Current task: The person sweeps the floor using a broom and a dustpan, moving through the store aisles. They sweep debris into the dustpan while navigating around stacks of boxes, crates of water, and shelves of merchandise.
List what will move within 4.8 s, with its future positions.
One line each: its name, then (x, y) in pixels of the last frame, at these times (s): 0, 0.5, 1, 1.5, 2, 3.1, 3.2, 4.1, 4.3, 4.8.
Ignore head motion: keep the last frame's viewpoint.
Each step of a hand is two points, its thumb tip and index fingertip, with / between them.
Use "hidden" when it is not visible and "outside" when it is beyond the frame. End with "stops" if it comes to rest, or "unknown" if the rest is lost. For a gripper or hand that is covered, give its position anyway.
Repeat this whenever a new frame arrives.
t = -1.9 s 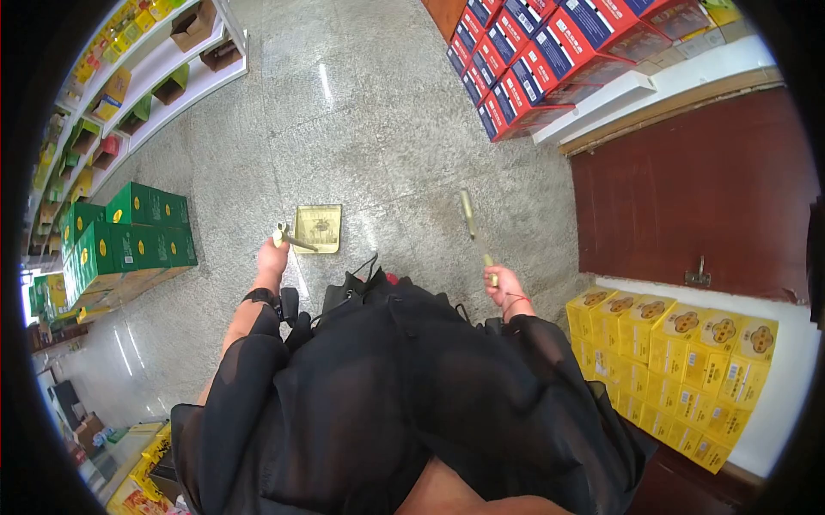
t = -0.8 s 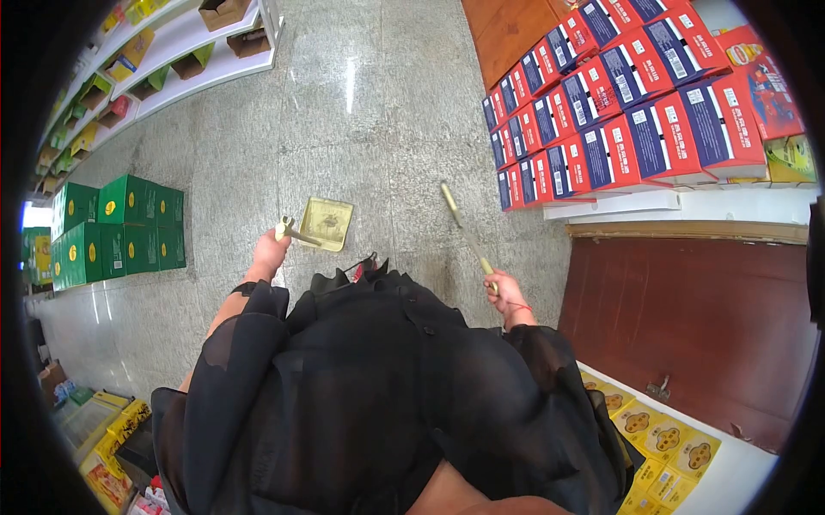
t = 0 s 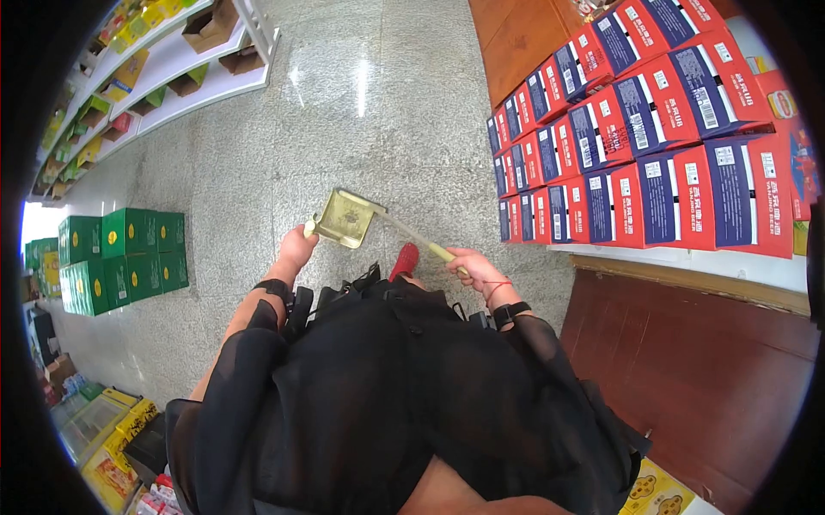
pale green long-handled dustpan: (346, 219) (386, 171) (401, 137) (374, 83) (344, 49) (404, 5) (409, 4) outside outside outside
pale green broom: (405, 229) (495, 180) (462, 139) (438, 89) (427, 52) (481, 3) (486, 6) outside outside outside
left hand: (316, 235)/(309, 231) (358, 188)/(349, 186) (382, 141)/(373, 142) (353, 88)/(347, 88) (318, 60)/(314, 60) (386, 6)/(377, 9) (391, 4)/(382, 8) outside outside outside
right hand: (450, 267)/(444, 252) (526, 221)/(521, 215) (489, 175)/(487, 171) (482, 116)/(480, 119) (440, 71)/(442, 73) (504, 18)/(500, 19) (499, 19)/(497, 19) outside outside outside

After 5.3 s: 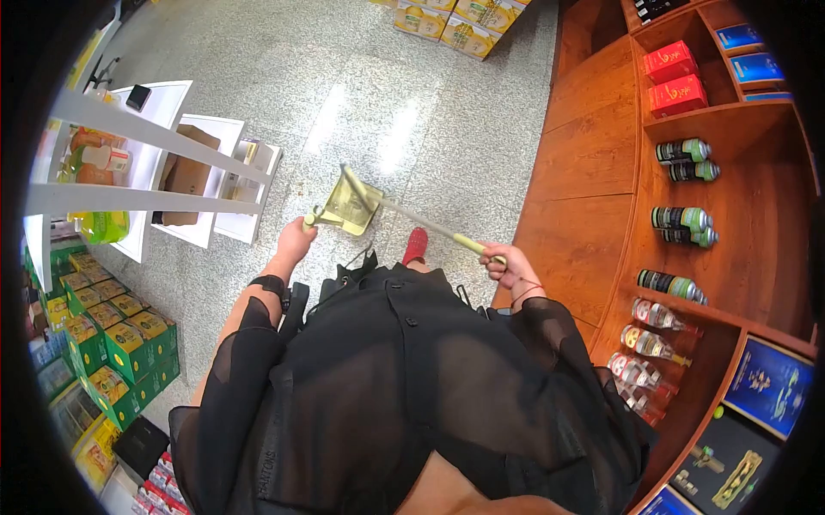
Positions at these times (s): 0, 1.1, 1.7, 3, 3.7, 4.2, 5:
pale green long-handled dustpan: (349, 206) (391, 130) (346, 93) (320, 37) (328, 31) (312, 22) outside
pale green broom: (412, 216) (448, 131) (476, 95) (431, 4) outside outside outside
left hand: (316, 229)/(308, 225) (371, 139)/(362, 140) (323, 109)/(317, 111) (301, 52)/(293, 58) (309, 38)/(300, 46) (289, 30)/(281, 37) (272, 11)/(267, 18)
right hand: (489, 252)/(477, 243) (494, 156)/(487, 154) (493, 109)/(495, 112) (464, 7)/(463, 10) outside outside outside

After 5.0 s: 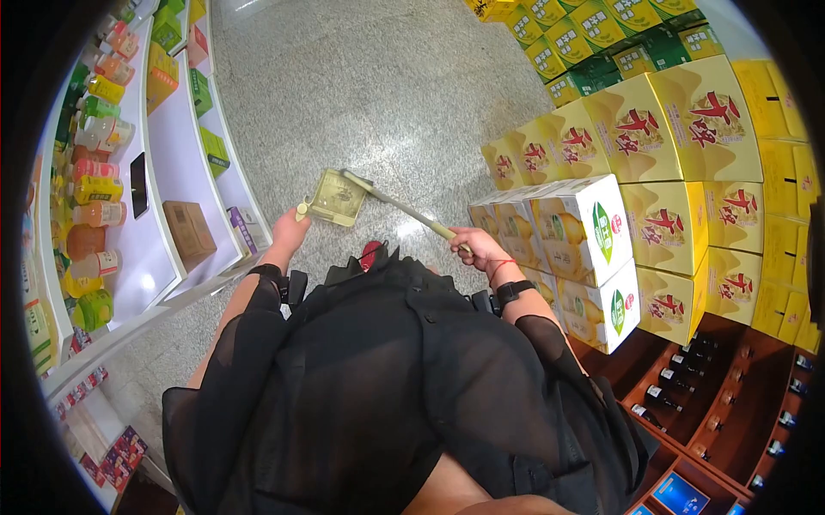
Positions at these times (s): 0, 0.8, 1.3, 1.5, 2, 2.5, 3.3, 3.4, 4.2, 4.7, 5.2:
pale green long-handled dustpan: (338, 198) (390, 134) (418, 108) (423, 99) (410, 67) (409, 32) (421, 5) (425, 1) outside outside outside
pale green broom: (402, 209) (521, 104) (485, 101) (482, 97) (532, 76) (488, 32) (514, 14) (529, 16) outside outside outside
left hand: (307, 219)/(300, 214) (361, 147)/(351, 150) (393, 115)/(382, 118) (399, 99)/(386, 100) (389, 71)/(378, 73) (384, 36)/(374, 38) (397, 7)/(388, 9) unknown
right hand: (454, 241)/(448, 232) (533, 132)/(533, 131) (528, 124)/(516, 121) (538, 122)/(525, 119) (547, 99)/(544, 100) (510, 51)/(507, 52) (547, 31)/(544, 33) (545, 28)/(544, 29) outside outside outside

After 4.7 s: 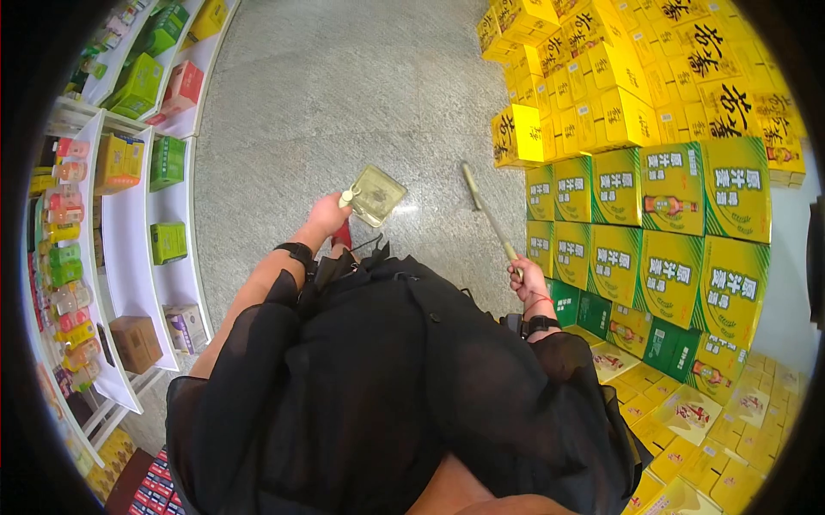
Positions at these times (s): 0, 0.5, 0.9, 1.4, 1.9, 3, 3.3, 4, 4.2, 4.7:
pale green long-handled dustpan: (374, 196) (304, 145) (273, 138) (281, 113) (334, 56) (350, 8) outside outside outside outside
pale green broom: (489, 218) (396, 148) (324, 132) (406, 69) (395, 45) (399, 6) outside outside outside outside
left hand: (352, 208)/(342, 203) (287, 163)/(282, 161) (257, 153)/(254, 152) (257, 133)/(253, 135) (320, 71)/(312, 75) (334, 10)/(329, 14) outside/(315, 1) outside outside outside
right hand: (514, 261)/(513, 253) (423, 187)/(424, 183) (381, 151)/(382, 146) (437, 87)/(438, 86) (449, 52)/(443, 56) (442, 14)/(441, 21) outside outside outside outside

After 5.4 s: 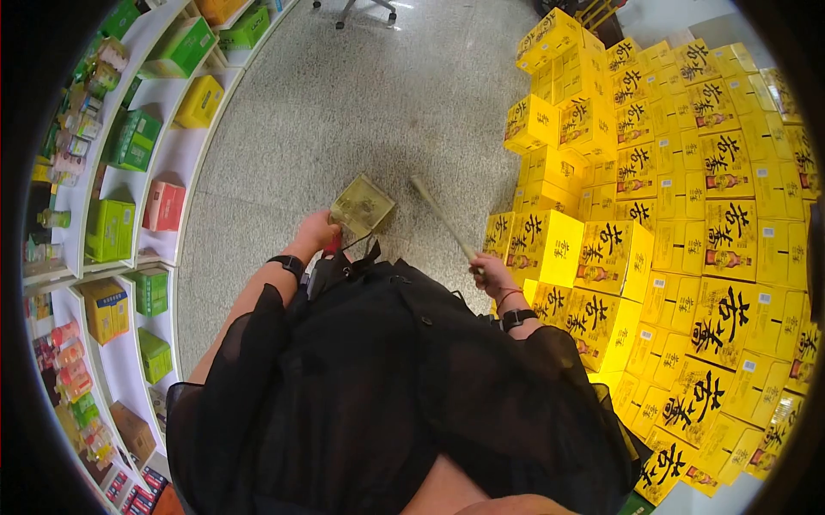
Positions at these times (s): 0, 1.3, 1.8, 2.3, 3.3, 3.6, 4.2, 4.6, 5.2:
pale green long-handled dustpan: (361, 207) (287, 129) (324, 96) (398, 71) (452, 41) (441, 19) outside outside outside
pale green broom: (446, 224) (328, 116) (426, 84) (504, 102) (529, 109) (499, 58) (474, 18) (512, 15) (508, 4)
left hand: (338, 225)/(330, 220) (266, 141)/(263, 141) (301, 110)/(292, 114) (379, 79)/(371, 79) (434, 35)/(431, 36) (425, 16)/(421, 16) outside outside outside
right hand: (472, 261)/(471, 259) (373, 139)/(370, 139) (490, 113)/(484, 112) (517, 122)/(517, 124) (537, 124)/(535, 129) (513, 77)/(512, 80) (510, 34)/(507, 40) (524, 26)/(524, 27) (546, 20)/(539, 23)

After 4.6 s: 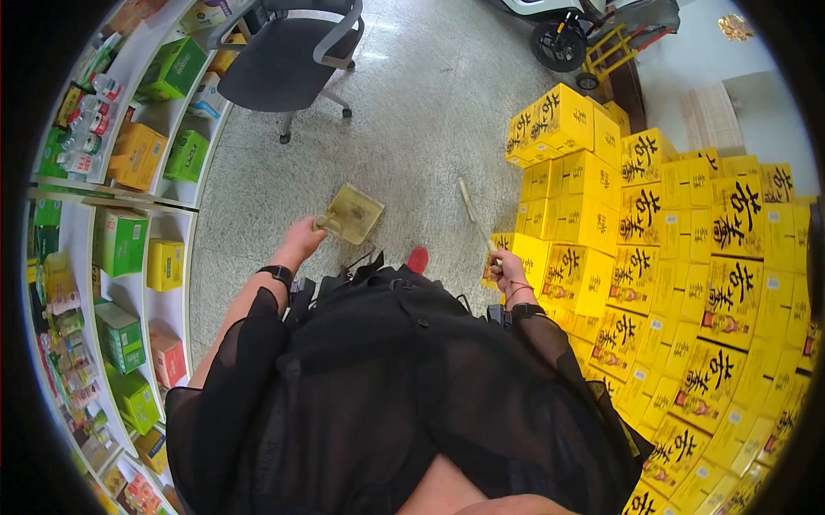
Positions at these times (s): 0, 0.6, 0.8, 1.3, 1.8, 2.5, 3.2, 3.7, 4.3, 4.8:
pale green long-handled dustpan: (352, 215) (412, 195) (431, 186) (446, 158) (408, 97) (406, 70) (462, 58) (481, 56) (455, 20) (427, 1)
pale green broom: (478, 224) (473, 210) (503, 204) (527, 189) (455, 114) (478, 80) (518, 60) (542, 70) (500, 35) (516, 39)
left hand: (322, 232)/(316, 227) (392, 203)/(384, 199) (410, 198)/(401, 193) (425, 162)/(419, 158) (391, 101)/(387, 98) (380, 75)/(375, 75) (445, 62)/(437, 62) (467, 55)/(459, 54) (444, 20)/(439, 20) (414, 2)/(409, 4)
right hand: (493, 253)/(494, 250) (529, 248)/(519, 238) (553, 249)/(544, 240) (548, 216)/(547, 217) (503, 148)/(496, 146) (498, 108)/(496, 108) (563, 85)/(553, 86) (561, 89)/(560, 90) (549, 55)/(542, 60) (529, 48)/(528, 50)

